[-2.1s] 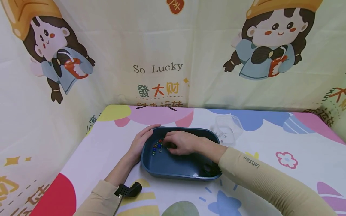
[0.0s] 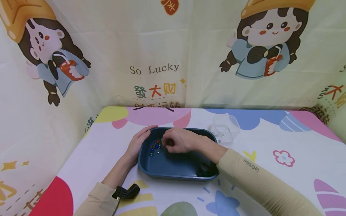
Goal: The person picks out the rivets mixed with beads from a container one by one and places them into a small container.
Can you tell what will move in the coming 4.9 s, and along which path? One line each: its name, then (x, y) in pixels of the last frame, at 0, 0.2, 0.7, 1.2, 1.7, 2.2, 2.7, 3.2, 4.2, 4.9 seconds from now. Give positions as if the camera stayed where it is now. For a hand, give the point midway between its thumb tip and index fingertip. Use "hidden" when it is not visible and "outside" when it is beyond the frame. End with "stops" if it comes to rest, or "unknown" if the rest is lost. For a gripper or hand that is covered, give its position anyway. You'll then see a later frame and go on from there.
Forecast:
small silver rivet: (164, 146) (165, 143) (166, 137) (168, 130) (171, 123) (176, 119) (184, 117) (190, 116) (200, 120) (211, 121)
right hand: (165, 148) (165, 145) (167, 139) (168, 132) (171, 125) (176, 122) (184, 119) (190, 118) (203, 123) (212, 123)

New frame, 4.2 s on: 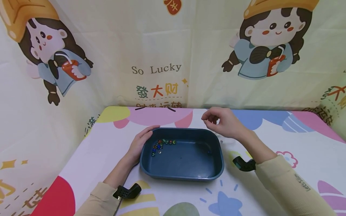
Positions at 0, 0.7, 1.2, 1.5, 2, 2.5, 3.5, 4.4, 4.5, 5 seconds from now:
small silver rivet: (203, 120) (213, 121) (220, 123) (222, 123) (222, 129) stops
right hand: (205, 123) (215, 124) (221, 125) (224, 126) (225, 126) (222, 122) (210, 117) (198, 113) (198, 112) (190, 112)

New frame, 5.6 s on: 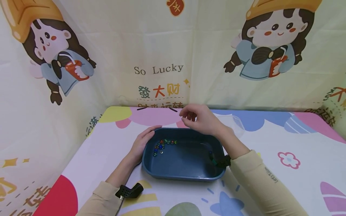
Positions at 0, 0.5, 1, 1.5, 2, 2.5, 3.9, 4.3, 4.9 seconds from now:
right hand: (181, 119) (176, 124) (171, 133) (167, 140) (166, 144) (161, 152) (163, 156) (164, 157) (166, 157)

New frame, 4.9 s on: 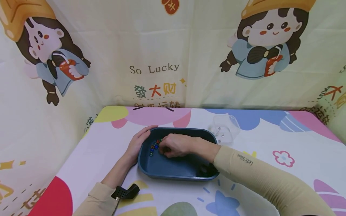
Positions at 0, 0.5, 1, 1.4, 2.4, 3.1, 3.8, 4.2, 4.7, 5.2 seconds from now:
small silver rivet: (162, 154) (163, 154) (161, 149) (161, 142) (170, 126) (185, 121) (195, 123) (201, 122) (208, 121) (213, 122)
right hand: (162, 157) (164, 157) (161, 150) (161, 144) (171, 127) (185, 123) (196, 125) (203, 124) (209, 123) (215, 123)

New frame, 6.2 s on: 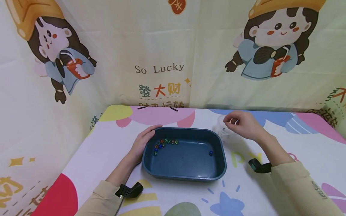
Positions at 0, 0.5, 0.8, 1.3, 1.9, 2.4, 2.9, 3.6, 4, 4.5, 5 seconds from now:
right hand: (227, 124) (223, 119) (220, 119) (211, 117) (201, 115) (195, 114) (186, 118) (176, 126) (172, 131) (170, 135) (167, 144)

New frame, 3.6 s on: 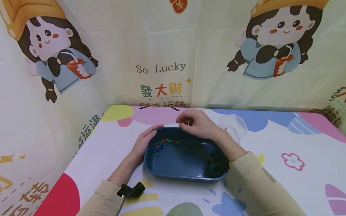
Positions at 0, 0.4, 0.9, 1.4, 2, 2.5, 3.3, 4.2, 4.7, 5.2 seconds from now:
right hand: (177, 126) (174, 130) (171, 135) (168, 144) (164, 147) (163, 149) (165, 153) (161, 153) (162, 152) (165, 156)

